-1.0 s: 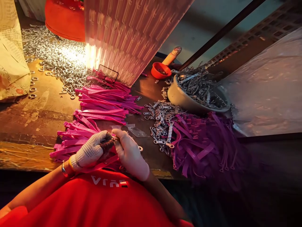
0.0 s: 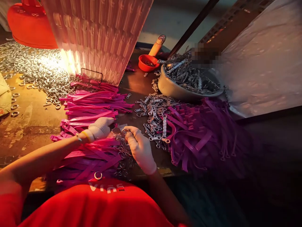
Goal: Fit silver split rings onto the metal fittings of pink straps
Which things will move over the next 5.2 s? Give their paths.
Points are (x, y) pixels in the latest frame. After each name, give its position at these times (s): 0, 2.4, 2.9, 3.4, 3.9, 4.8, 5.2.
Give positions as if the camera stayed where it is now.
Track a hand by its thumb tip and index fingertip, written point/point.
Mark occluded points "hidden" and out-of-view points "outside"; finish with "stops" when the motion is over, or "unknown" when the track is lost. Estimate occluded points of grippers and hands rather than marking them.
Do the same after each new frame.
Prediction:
pink strap with metal fittings: hidden (111, 166) (94, 180) (95, 161) hidden hidden hidden
pink strap with metal fittings: hidden hidden hidden hidden (110, 119) (99, 151) (103, 150)
left hand: (116, 129)/(114, 130) (98, 176)/(97, 173) (101, 156)/(98, 162) (109, 130)/(107, 138) (109, 112)/(110, 110) (101, 138)/(102, 142) (102, 140)/(103, 145)
right hand: (127, 133)/(123, 129) (122, 154)/(118, 145) (106, 159)/(106, 163) (111, 137)/(110, 140) (121, 124)/(117, 121) (103, 142)/(103, 130) (103, 142)/(104, 138)

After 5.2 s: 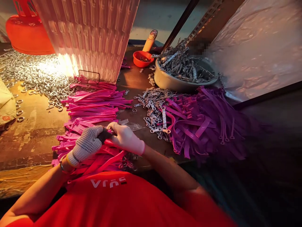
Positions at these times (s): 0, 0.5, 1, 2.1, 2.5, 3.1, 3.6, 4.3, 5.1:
pink strap with metal fittings: hidden hidden hidden hidden hidden hidden hidden (103, 140) (98, 117)
left hand: (106, 135)/(107, 139) (100, 135)/(100, 139) unknown
right hand: (106, 137)/(107, 133) (108, 140)/(111, 136) (142, 100)/(143, 100) (122, 122)/(119, 120) (106, 141)/(104, 142) (125, 123)/(122, 124) (125, 123)/(122, 123) (115, 129)/(111, 126) (106, 129)/(104, 128)

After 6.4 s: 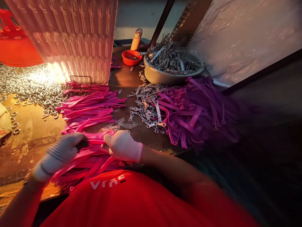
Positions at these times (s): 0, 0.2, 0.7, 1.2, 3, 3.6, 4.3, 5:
pink strap with metal fittings: hidden hidden hidden hidden (91, 145) (85, 174) (105, 166) (94, 168)
left hand: (79, 146)/(84, 145) (76, 143)/(80, 135) (96, 139)/(97, 134) (98, 139)/(97, 138) (76, 123)/(77, 116) (96, 134)/(94, 146) (106, 144)/(106, 149) (101, 147)/(103, 150)
right hand: (104, 149)/(109, 144) (120, 134)/(122, 132) (132, 118)/(130, 117) (101, 145)/(95, 141) (115, 165)/(113, 166) (101, 137)/(97, 135) (106, 137)/(104, 136) (110, 148)/(113, 144)

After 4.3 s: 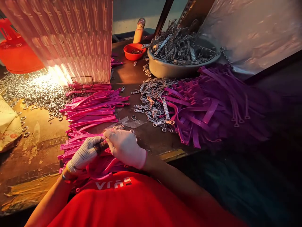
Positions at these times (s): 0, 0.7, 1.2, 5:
pink strap with metal fittings: (108, 168) (96, 171) hidden hidden
left hand: (108, 146)/(108, 152) (103, 150)/(105, 152) (127, 122)/(130, 120) unknown
right hand: (108, 139)/(106, 138) (112, 150)/(116, 146) (153, 121)/(150, 118) (141, 91)/(139, 90)

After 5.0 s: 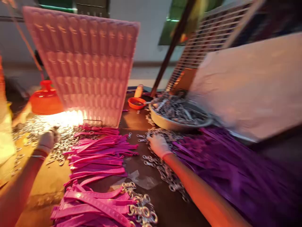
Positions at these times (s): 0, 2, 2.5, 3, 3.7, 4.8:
pink strap with metal fittings: hidden hidden (116, 174) (114, 176) (89, 204) (109, 223)
right hand: (151, 141)/(149, 140) (139, 173)/(134, 173) (136, 191)/(128, 183) (140, 206)/(132, 194) (120, 221)/(114, 211) outside

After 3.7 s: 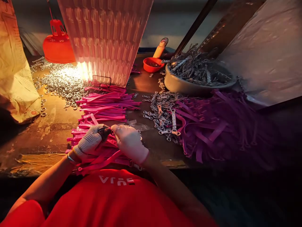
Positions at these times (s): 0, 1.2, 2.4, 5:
pink strap with metal fittings: (95, 121) (108, 135) hidden hidden
left hand: (111, 129)/(107, 137) (97, 138)/(102, 137) (112, 144)/(117, 141) unknown
right hand: (115, 132)/(112, 130) (117, 144)/(123, 142) (116, 136)/(112, 130) (111, 131)/(112, 129)

